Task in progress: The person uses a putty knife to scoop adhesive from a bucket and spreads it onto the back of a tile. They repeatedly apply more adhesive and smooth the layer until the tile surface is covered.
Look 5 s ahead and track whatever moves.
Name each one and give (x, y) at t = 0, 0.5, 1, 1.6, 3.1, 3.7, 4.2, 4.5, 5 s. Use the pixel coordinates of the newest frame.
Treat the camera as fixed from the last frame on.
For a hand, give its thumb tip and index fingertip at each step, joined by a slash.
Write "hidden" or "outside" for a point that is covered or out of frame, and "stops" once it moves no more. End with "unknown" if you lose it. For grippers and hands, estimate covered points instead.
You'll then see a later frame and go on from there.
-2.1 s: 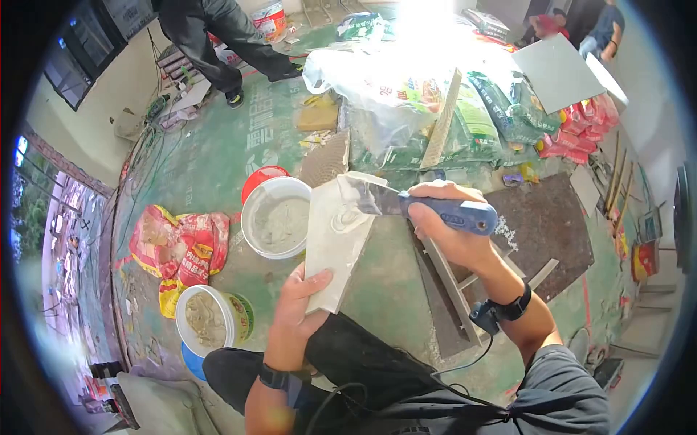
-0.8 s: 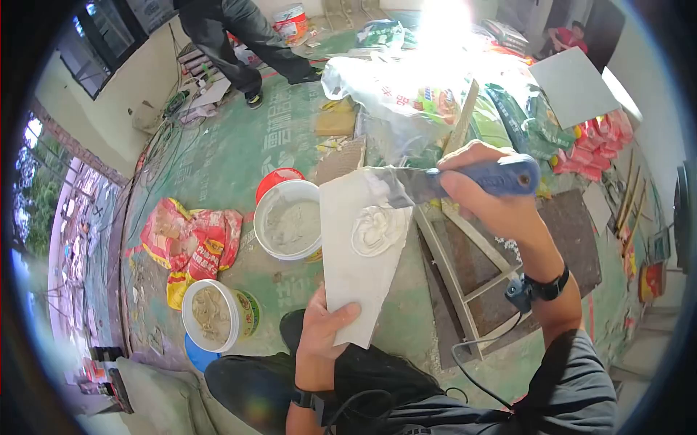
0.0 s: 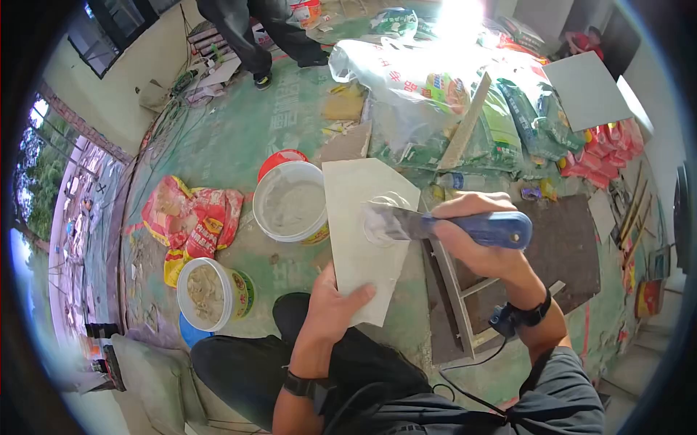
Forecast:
white cut tile piece: (369, 235) (370, 238) (374, 241) (375, 243) (372, 262) (373, 249) (366, 252) (363, 249) (355, 249)
blue-handled putty knife: (438, 225) (459, 196) (442, 222) (444, 234) (449, 240) (413, 258) (416, 224) (416, 223) (426, 234)
left hand: (373, 287)/(362, 256) (370, 292)/(360, 260) (375, 293)/(361, 260) (376, 294)/(365, 263) (368, 318)/(361, 282) (376, 295)/(371, 262) (361, 301)/(358, 268) (363, 296)/(360, 265) (358, 296)/(356, 269)
right hand: (440, 216)/(441, 210) (457, 194)/(455, 192) (450, 214)/(451, 211) (447, 220)/(448, 219) (465, 219)/(458, 228) (422, 268)/(416, 254) (417, 231)/(417, 224) (415, 223)/(416, 220) (427, 235)/(427, 231)

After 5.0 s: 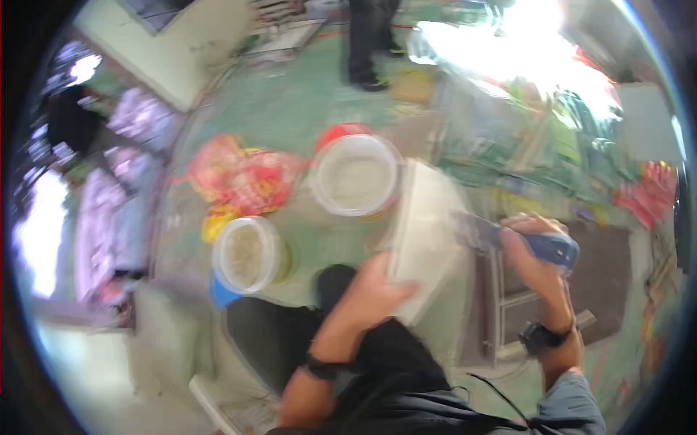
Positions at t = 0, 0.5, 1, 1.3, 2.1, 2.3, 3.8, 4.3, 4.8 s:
white cut tile piece: (425, 237) (407, 233) (402, 230) (407, 238) (427, 243) (411, 233) (412, 242) stops
blue-handled putty knife: (504, 236) (434, 233) (440, 217) (464, 241) (482, 219) (479, 261) (484, 267) (488, 233) (472, 270)
left hand: (420, 287)/(422, 258) (395, 278)/(388, 244) (391, 282)/(384, 249) (403, 284)/(401, 255) (414, 289)/(410, 259) (408, 286)/(403, 255) (406, 289)/(402, 260) stops
right hand: (505, 237)/(506, 233) (480, 226)/(482, 225) (479, 199)/(477, 203) (471, 235)/(471, 230) (484, 232)/(489, 226) (486, 256)/(487, 249) (486, 264)/(489, 256) (487, 242)/(490, 233) (480, 262)/(482, 254)

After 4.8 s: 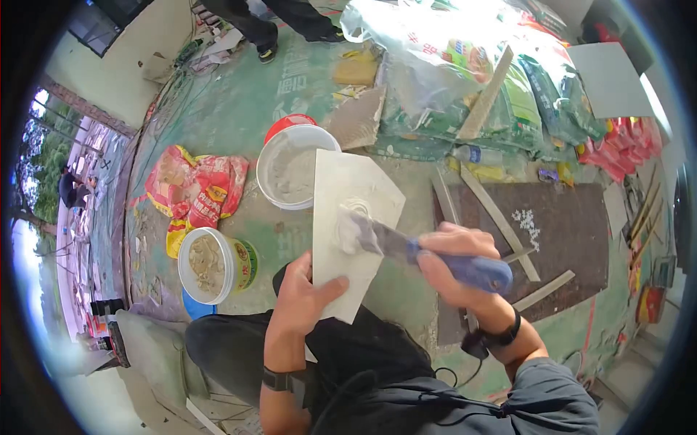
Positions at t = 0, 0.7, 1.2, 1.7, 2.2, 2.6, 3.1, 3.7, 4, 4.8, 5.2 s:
white cut tile piece: (352, 229) (358, 226) (356, 226) (350, 224) (357, 214) (360, 231) (365, 248) (357, 210) (381, 231) (356, 231) (355, 236)
blue-handled putty knife: (417, 251) (433, 218) (438, 245) (473, 201) (462, 217) (466, 189) (447, 206) (429, 246) (458, 198) (399, 269) (460, 181)
left hand: (347, 282)/(341, 252) (351, 278)/(347, 249) (349, 279)/(345, 248) (347, 282)/(335, 248) (366, 282)/(349, 249) (358, 302)/(343, 261) (358, 312)/(352, 272) (379, 272)/(362, 243) (386, 286)/(375, 258) (361, 283)/(355, 257) (344, 295)/(339, 259)
right hand: (426, 241)/(425, 233) (437, 228)/(440, 218) (440, 241)/(443, 230) (495, 192)/(485, 194) (485, 211)/(476, 215) (486, 171)/(480, 177) (461, 185)/(457, 191) (450, 239)/(440, 244) (472, 203)/(467, 195) (419, 288)/(406, 274) (481, 166)/(472, 160)

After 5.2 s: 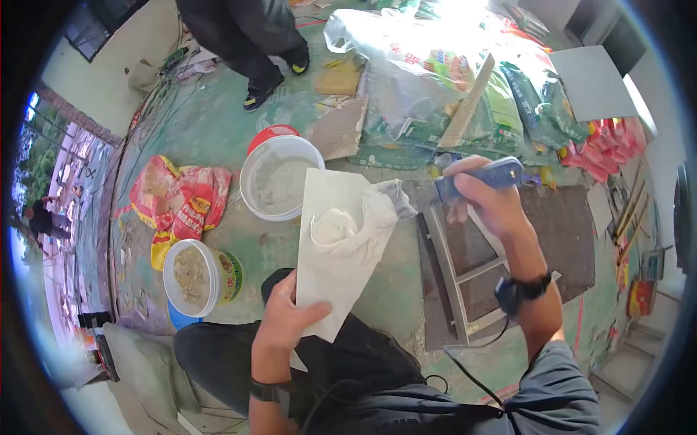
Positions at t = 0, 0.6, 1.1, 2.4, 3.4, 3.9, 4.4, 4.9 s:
white cut tile piece: (339, 247) (370, 271) (351, 247) (364, 252) (335, 228) (333, 246) (331, 240) (332, 237)
blue-handled putty knife: (441, 189) (459, 193) (430, 236) (423, 271) (394, 276) (386, 257) (403, 265) (411, 234)
left hand: (330, 305)/(323, 270) (338, 332)/(341, 290) (353, 302)/(344, 271) (364, 307)/(360, 277) (340, 299)/(329, 276) (332, 291)/(330, 265) (332, 283)/(334, 262) (326, 278)/(333, 257)
right hand: (462, 174)/(453, 169) (466, 172)/(455, 178) (446, 224)/(433, 227) (431, 267)/(435, 255) (427, 295)/(419, 275) (403, 281)/(398, 247) (417, 284)/(413, 255) (424, 237)/(414, 253)

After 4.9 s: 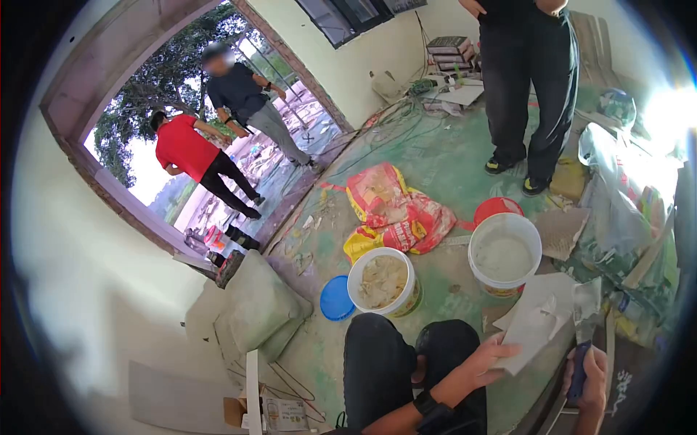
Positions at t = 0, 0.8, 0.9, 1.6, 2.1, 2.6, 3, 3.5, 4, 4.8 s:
white cut tile piece: (538, 319) (536, 307) (531, 303) (538, 305) (542, 305) (548, 341) (549, 354) (544, 343) (548, 329) (536, 325)
blue-handled putty knife: (583, 343) (561, 378) (572, 374) (582, 355) (569, 366) (599, 349) (593, 341) (581, 353) (579, 346) (564, 361)
left hand: (518, 346)/(527, 333) (515, 334)/(524, 325) (517, 332)/(521, 321) (526, 353)/(527, 327) (526, 362)/(527, 335) (509, 382)/(525, 353) (508, 383)/(526, 362) (516, 371)/(528, 353) (527, 359)/(534, 338) (520, 355)/(524, 334)
right hand: (590, 348)/(575, 358) (569, 380)/(553, 397) (575, 380)/(557, 393) (588, 360)/(572, 373) (567, 375)/(561, 388) (603, 363)/(604, 351) (604, 354)/(603, 342) (597, 364)/(595, 349) (583, 374)/(587, 349) (568, 378)/(577, 360)

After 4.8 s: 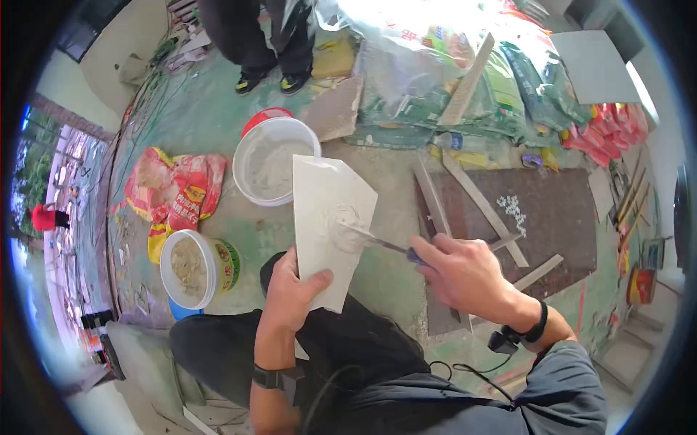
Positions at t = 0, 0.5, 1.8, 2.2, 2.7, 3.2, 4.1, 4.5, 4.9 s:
white cut tile piece: (331, 228) (340, 229) (329, 228) (325, 219) (327, 225) (324, 222) (319, 220) (298, 203) (317, 212)
blue-handled putty knife: (401, 250) (404, 223) (365, 205) (382, 213) (383, 213) (382, 198) (395, 224) (407, 211) (384, 195)
left hand: (333, 275)/(326, 245) (332, 276)/(328, 249) (330, 269)/(330, 243) (333, 261)/(335, 236) (334, 261)/(335, 241) (328, 265)/(329, 240) (306, 255)/(316, 240) (287, 245)/(297, 234) (296, 258)/(309, 240)
right hand: (424, 264)/(420, 240) (422, 250)/(420, 228) (395, 225)/(386, 200) (404, 227)/(391, 197) (410, 228)/(398, 198) (413, 212)/(397, 181) (430, 249)/(405, 220) (429, 234)/(415, 203) (406, 200)/(399, 224)

